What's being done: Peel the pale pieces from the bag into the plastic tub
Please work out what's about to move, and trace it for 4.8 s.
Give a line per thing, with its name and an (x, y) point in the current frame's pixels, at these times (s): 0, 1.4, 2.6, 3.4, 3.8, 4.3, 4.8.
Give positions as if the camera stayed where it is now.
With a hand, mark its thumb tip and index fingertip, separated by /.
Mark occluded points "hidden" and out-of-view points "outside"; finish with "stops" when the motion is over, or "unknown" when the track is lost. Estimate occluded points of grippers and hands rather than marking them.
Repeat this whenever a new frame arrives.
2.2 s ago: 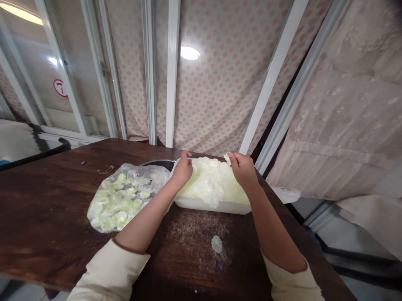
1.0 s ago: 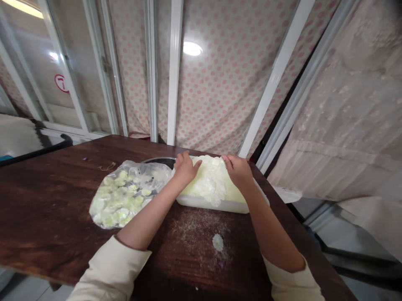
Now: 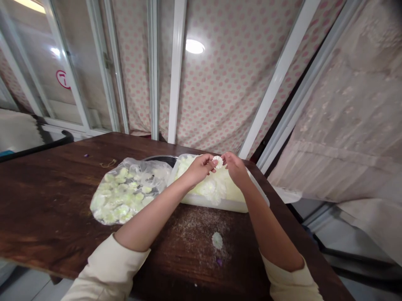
left hand: (219, 160)/(215, 165) (219, 161)/(215, 166) (219, 159)/(213, 166) (220, 159)/(214, 166) (217, 157)/(211, 166) (214, 155)/(213, 162) (229, 257)/(228, 244)

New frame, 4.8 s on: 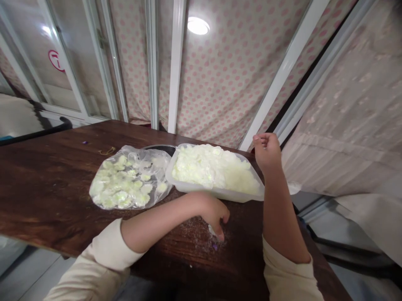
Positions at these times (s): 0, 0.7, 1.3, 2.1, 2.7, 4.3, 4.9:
thin whitish scalloped piece: (213, 230) (221, 212) stops
left hand: (223, 242)/(223, 231) (213, 209)/(221, 208) (200, 156)/(193, 151) (209, 183)/(213, 158) (196, 164)/(198, 155) (202, 132)/(210, 128) (167, 110)/(192, 100)

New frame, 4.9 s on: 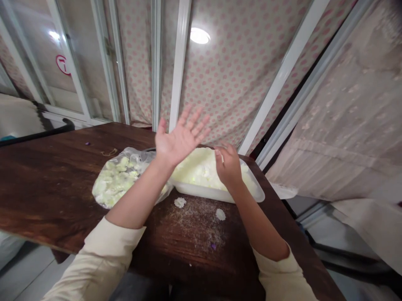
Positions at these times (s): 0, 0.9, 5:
thin whitish scalloped piece: (180, 202) (175, 217) hidden
left hand: (171, 115)/(194, 107) (148, 116)/(154, 117) (152, 150)/(152, 148)
right hand: (213, 153)/(210, 146) (178, 218)/(169, 226) (245, 148)/(237, 153)

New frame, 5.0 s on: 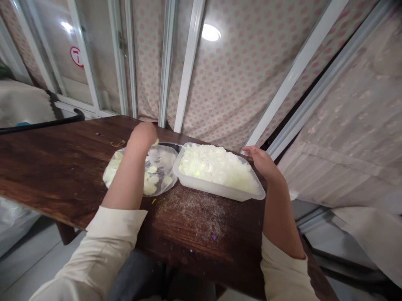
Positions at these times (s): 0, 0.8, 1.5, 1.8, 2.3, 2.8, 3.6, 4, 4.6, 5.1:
pale yellow-green petal-like piece: (155, 143) (229, 149) (231, 153) (232, 153) (226, 149) (226, 150) (227, 153) (228, 152) (226, 151) (231, 146)
left hand: (160, 143)/(160, 141) (233, 150)/(230, 153) (234, 153)/(234, 154) (235, 153)/(234, 153) (230, 152)/(224, 150) (231, 154)/(223, 155) (231, 157)/(221, 157) (231, 155)/(223, 153) (230, 155)/(224, 154) (235, 149)/(231, 153)
right hand: (250, 147)/(241, 151) (234, 146)/(235, 159) (238, 149)/(235, 160) (239, 149)/(233, 160) (232, 144)/(228, 150) (229, 143)/(226, 153) (228, 145)/(225, 151) (231, 143)/(227, 153) (231, 142)/(224, 151) (233, 149)/(228, 149)

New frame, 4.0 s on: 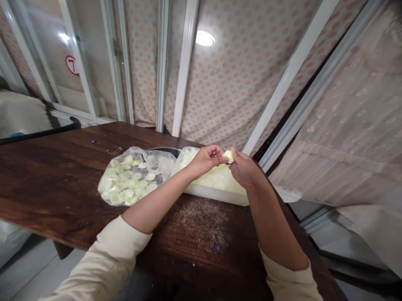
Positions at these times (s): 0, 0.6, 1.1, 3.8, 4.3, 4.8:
pale yellow-green petal-like piece: (229, 156) (226, 155) (231, 151) (218, 146) (218, 145) (230, 147)
left hand: (231, 160)/(223, 158) (230, 159)/(224, 159) (235, 153)/(232, 157) (222, 143)/(214, 148) (221, 143)/(215, 148) (230, 146)/(224, 148)

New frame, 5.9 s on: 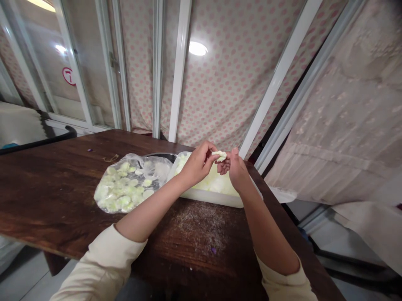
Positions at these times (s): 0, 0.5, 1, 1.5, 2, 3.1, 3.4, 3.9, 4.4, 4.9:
pale yellow-green petal-like piece: (219, 156) (214, 158) (213, 163) stops
left hand: (218, 155)/(217, 155) (216, 158)/(214, 160) (214, 160)/(211, 164) (214, 161)/(211, 163) (213, 161)/(210, 164) (215, 161)/(210, 164) (214, 160)/(209, 162) (216, 162)/(212, 164) stops
right hand: (233, 149)/(219, 165) (215, 156)/(216, 164) (221, 156)/(223, 157) (214, 159)/(215, 167) (220, 157)/(220, 162) (217, 158)/(218, 165) (217, 158)/(216, 162) (217, 157)/(217, 163) (226, 155)/(224, 162) (216, 158)/(218, 164)

